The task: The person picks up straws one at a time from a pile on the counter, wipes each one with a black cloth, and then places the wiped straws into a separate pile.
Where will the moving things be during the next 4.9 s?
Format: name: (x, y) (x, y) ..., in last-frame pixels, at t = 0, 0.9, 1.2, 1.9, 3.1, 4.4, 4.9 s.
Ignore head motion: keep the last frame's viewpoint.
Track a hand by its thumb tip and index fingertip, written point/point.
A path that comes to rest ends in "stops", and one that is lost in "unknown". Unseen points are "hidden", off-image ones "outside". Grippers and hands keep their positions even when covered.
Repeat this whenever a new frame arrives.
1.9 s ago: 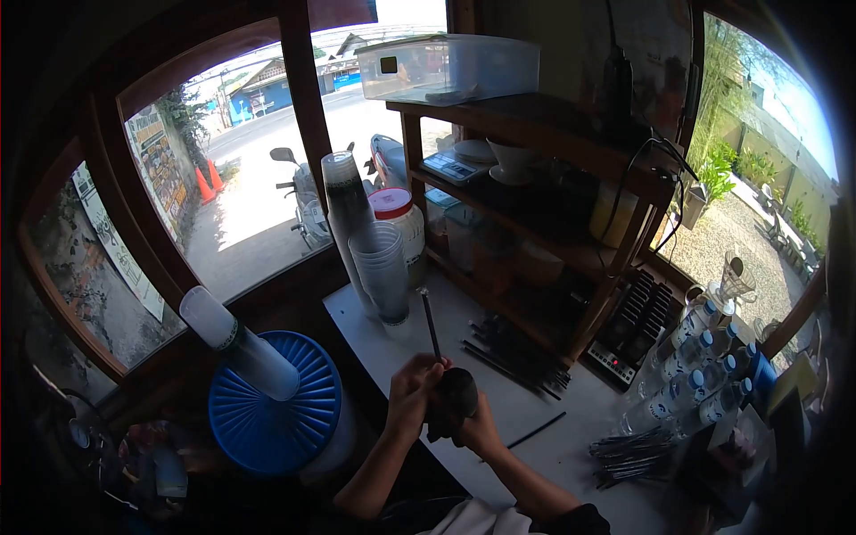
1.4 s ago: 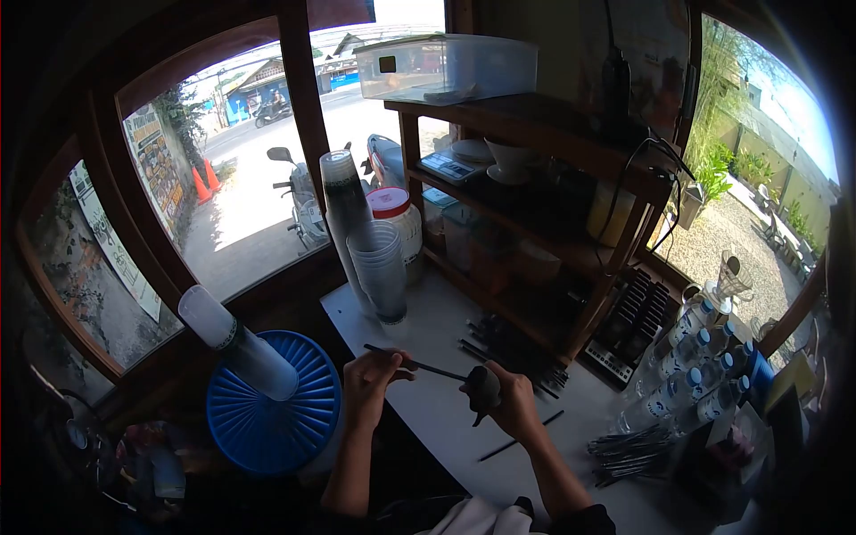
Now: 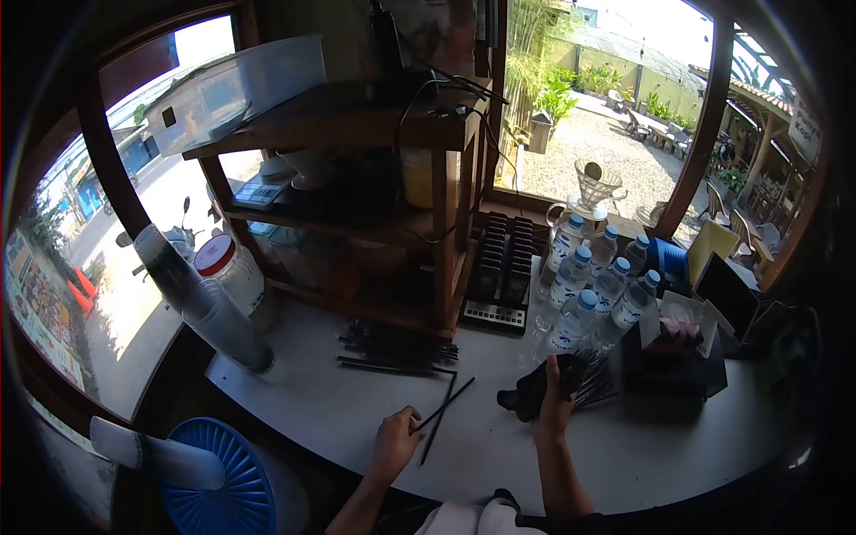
black cloth: (538, 388) (633, 431) (665, 437) (660, 430) (563, 428) (452, 422) (478, 386)
black wrapped straw: (443, 405) (531, 378) (578, 421) hidden hidden hidden hidden
black wrapped straw: (439, 419) (532, 396) (586, 424) hidden hidden hidden hidden
black wrapped straw: hidden hidden hidden hidden (393, 378) (408, 363) (456, 428)
left hand: (426, 433)/(417, 421) (519, 415)/(521, 412) (581, 430)/(584, 424) (576, 402)/(585, 385) (409, 388)/(407, 378) (423, 383)/(441, 394) (468, 411)/(469, 428)
right hand: (553, 358)/(551, 365) (655, 409)/(649, 411) (684, 414)/(678, 419) (674, 404)/(669, 408) (575, 397)/(572, 392) (438, 419)/(437, 407) (481, 388)/(470, 358)

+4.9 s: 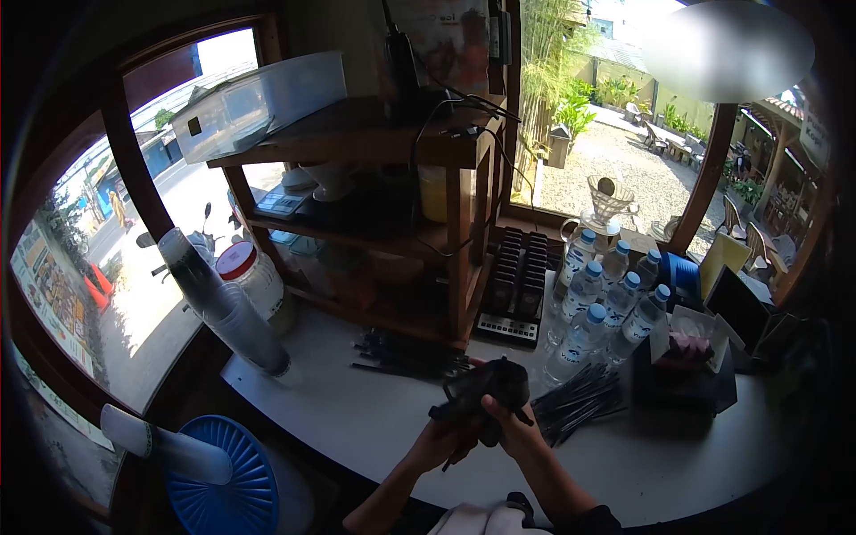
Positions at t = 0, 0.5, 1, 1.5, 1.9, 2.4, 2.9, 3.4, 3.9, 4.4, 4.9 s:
black cloth: (484, 393) (544, 368) (490, 419) (590, 448) (619, 462) (588, 447) (533, 438) (514, 420) (499, 439) (503, 444) (488, 434)
black wrapped straw: (463, 435) (487, 408) (450, 375) (573, 405) hidden hidden hidden hidden hidden hidden hidden
black wrapped straw: hidden hidden hidden hidden hidden (421, 376) (404, 400) (434, 415) (469, 390) (491, 391) (452, 382)
left hand: (474, 419)/(475, 435) (464, 429)/(459, 446) (474, 398)/(477, 395) (559, 416)/(557, 402) (578, 399)/(586, 379) (465, 388)/(466, 382) (413, 397)/(414, 391) (434, 411)/(441, 406) (476, 407)/(479, 388) (496, 410)/(502, 409) (467, 405)/(475, 408)
right hand: (487, 395)/(479, 366) (582, 350)/(560, 351) (471, 417)/(464, 412) (601, 426)/(585, 431) (633, 440)/(618, 448) (602, 421)/(591, 425) (547, 409)/(538, 412) (542, 402)/(525, 400) (476, 435)/(480, 427) (478, 441)/(481, 434) (467, 442)/(479, 423)

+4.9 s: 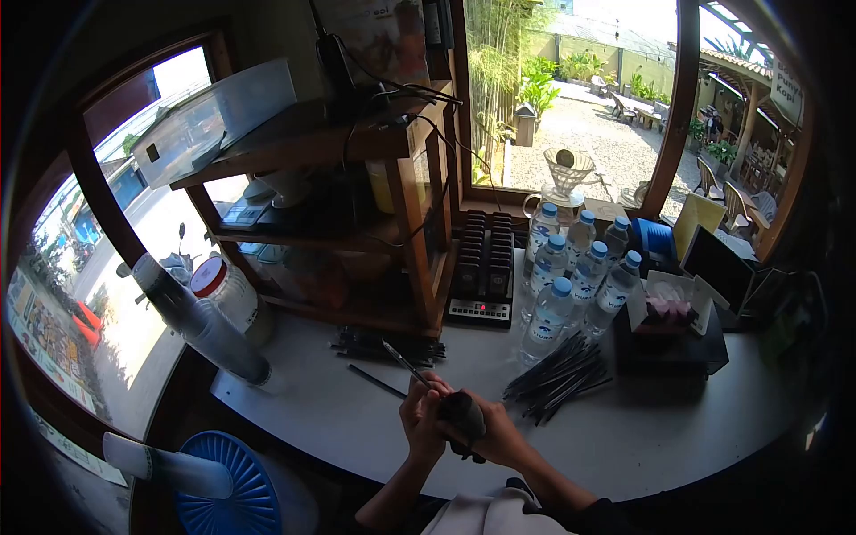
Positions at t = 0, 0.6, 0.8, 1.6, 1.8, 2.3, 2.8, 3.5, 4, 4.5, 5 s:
black cloth: (461, 420) (467, 388) (484, 403) (470, 409) (476, 424) (578, 411) (583, 418) (515, 415) (495, 406) (502, 422) (473, 428)
black wrapped straw: (413, 370) (476, 390) (463, 416) (435, 388) (426, 377) (490, 404) (546, 372) hidden hidden hidden hidden
black wrapped straw: (387, 387) (387, 387) (387, 387) (387, 387) (387, 387) (387, 387) (387, 387) (388, 393) (444, 389) (456, 405) (450, 414)
left hand: (434, 393)/(444, 395) (463, 406)/(469, 415) (463, 422)/(461, 436) (443, 401)/(447, 398) (446, 400)/(447, 392) (455, 395)/(455, 386) (521, 385)/(518, 375) (394, 401)/(399, 391) (453, 402)/(445, 388) (422, 402)/(425, 393) (439, 413)/(445, 403)
right hand: (441, 429)/(452, 409) (483, 380)/(472, 377) (499, 362)/(494, 385) (452, 405)/(452, 393) (456, 423)/(460, 417) (565, 398)/(574, 399) (594, 391)/(592, 390) (546, 382)/(525, 391) (509, 388)/(494, 393) (483, 428)/(494, 409) (462, 434)/(464, 414)

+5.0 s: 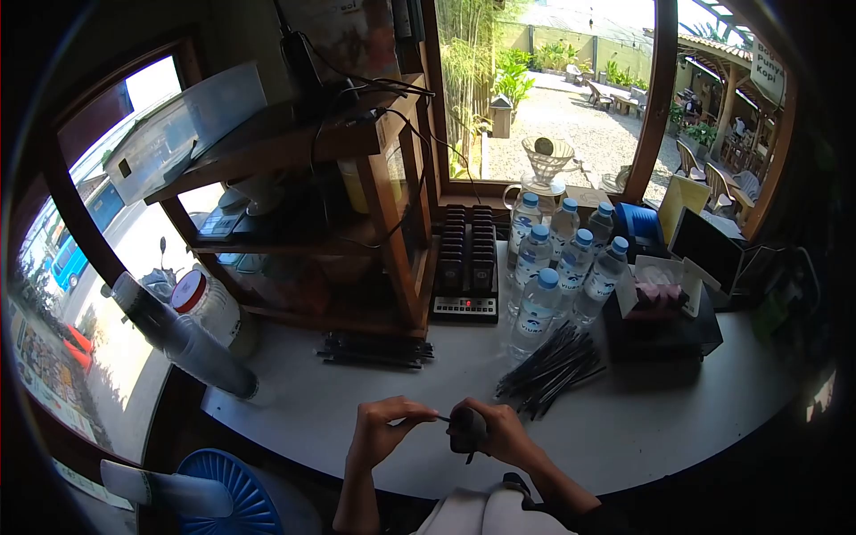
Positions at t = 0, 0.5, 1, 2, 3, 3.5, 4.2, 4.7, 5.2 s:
black cloth: (467, 429) (488, 413) (511, 396) (528, 396) (470, 430) (505, 443) (537, 404) (505, 417) (484, 424)
black wrapped straw: (441, 419) (440, 421) (455, 409) (478, 414) (450, 391) (418, 351) hidden hidden hidden
left hand: (430, 417)/(435, 407) (418, 432)/(421, 421) (416, 419)/(425, 407) (447, 431)/(449, 437) (459, 403)/(466, 400) (427, 350)/(425, 356) (469, 378)/(465, 363) (393, 381)/(392, 364) (406, 386)/(406, 378)
right hand: (456, 436)/(457, 415) (489, 406)/(491, 398) (497, 394)/(514, 383) (571, 345)/(551, 358) (459, 435)/(457, 417) (494, 453)/(483, 435) (527, 388)/(530, 376) (487, 408)/(487, 389) (467, 418)/(465, 404)

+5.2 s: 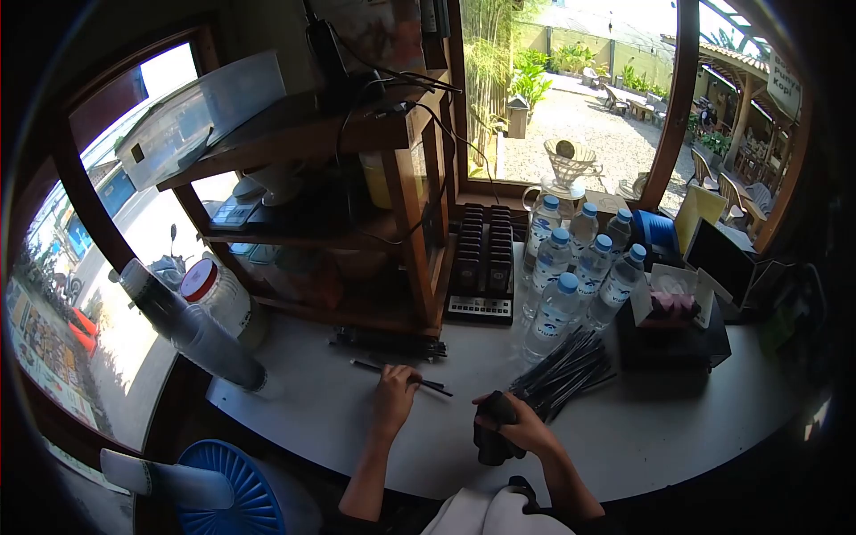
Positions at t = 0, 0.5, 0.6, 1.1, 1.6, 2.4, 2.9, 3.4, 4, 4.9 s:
black cloth: (496, 427) (501, 410) (519, 392) (476, 424) (510, 393) (527, 374) (454, 414) (460, 387) (480, 383) (474, 413)
black wrapped straw: (405, 380) (434, 373) (448, 377) (467, 363) (444, 372) (409, 374) (372, 352) (381, 353) (439, 385) (446, 358)
left hand: (418, 384)/(418, 377) (438, 373)/(434, 365) (450, 379)/(450, 369) (474, 392)/(481, 387) (445, 370)/(457, 369) (413, 381)/(418, 382) (375, 355)/(382, 349) (389, 356)/(397, 348) (444, 388)/(446, 381) (458, 385)/(468, 382)
right hand: (479, 420)/(478, 406) (502, 393)/(498, 385) (540, 378)/(532, 369) (467, 413)/(465, 413) (519, 382)/(516, 377) (572, 359)/(544, 355) (437, 407)/(438, 404) (453, 379)/(454, 359) (518, 336)/(516, 352) (450, 405)/(457, 395)

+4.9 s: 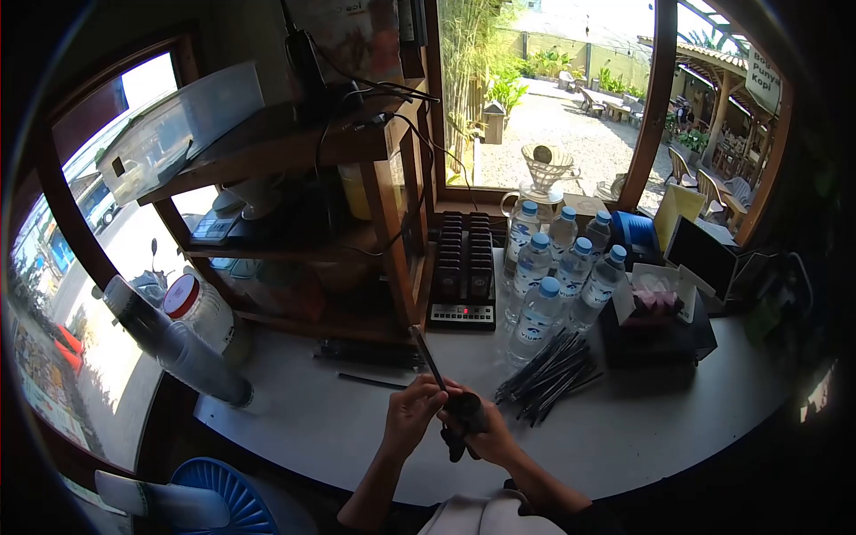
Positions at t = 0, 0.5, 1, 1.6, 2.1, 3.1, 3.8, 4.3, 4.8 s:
black cloth: (463, 420) (504, 434) (602, 422) (634, 431) (627, 420) (512, 387) (450, 426) (518, 415) (446, 430)
black wrapped straw: (432, 366) (387, 365) (574, 415) (609, 360) hidden hidden hidden hidden hidden
black wrapped straw: (377, 383) (377, 383) (377, 383) (377, 383) (377, 383) (408, 368) (415, 402) (426, 377) (451, 397)
left hand: (445, 393)/(455, 390) (383, 370)/(401, 378) (559, 440)/(554, 438) (613, 387)/(609, 391) (570, 388)/(561, 376) (404, 384)/(408, 375) (390, 392)/(381, 379) (358, 377)/(349, 373) (409, 433)/(410, 420)
right hand: (438, 413)/(445, 403) (485, 426)/(487, 420) (611, 401)/(600, 402) (620, 435)/(632, 417) (615, 420)/(620, 408) (546, 381)/(536, 373) (430, 425)/(447, 413) (531, 399)/(527, 392) (429, 410)/(431, 414)

